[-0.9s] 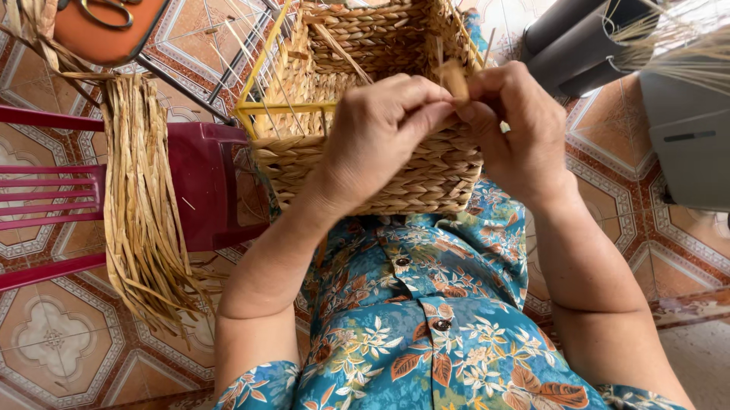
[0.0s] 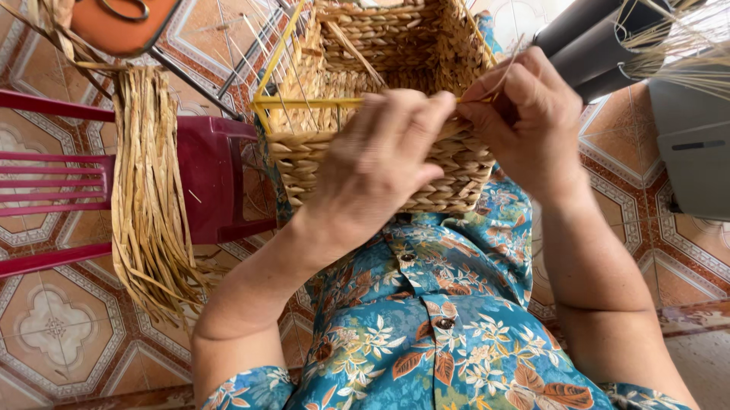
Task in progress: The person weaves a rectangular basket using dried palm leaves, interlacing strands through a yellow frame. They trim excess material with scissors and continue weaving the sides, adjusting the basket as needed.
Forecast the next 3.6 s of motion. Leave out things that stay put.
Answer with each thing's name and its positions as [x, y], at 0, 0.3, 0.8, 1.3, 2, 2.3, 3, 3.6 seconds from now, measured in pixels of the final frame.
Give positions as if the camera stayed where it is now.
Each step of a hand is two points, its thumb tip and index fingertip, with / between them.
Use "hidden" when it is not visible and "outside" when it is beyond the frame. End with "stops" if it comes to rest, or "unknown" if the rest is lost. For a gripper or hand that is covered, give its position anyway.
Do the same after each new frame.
woven basket with yellow frame: [379, 105] [382, 104] [382, 104] [383, 102] [383, 107] [387, 111] [399, 106] [399, 113]
long dried palm leaf strand: hidden hidden [364, 74] [371, 55] [362, 70] [370, 103] [361, 194] [398, 215]
left hand: [424, 148]/[421, 106] [411, 131]/[413, 114] [415, 137]/[410, 117] [416, 129]/[419, 120] [434, 160]/[429, 149] [411, 135]/[403, 118] [447, 158]/[454, 138] [456, 152]/[458, 133]
right hand: [472, 97]/[480, 95] [451, 131]/[455, 111] [448, 111]/[457, 104] [455, 103]/[470, 101] [456, 117]/[457, 109] [452, 152]/[444, 118] unknown

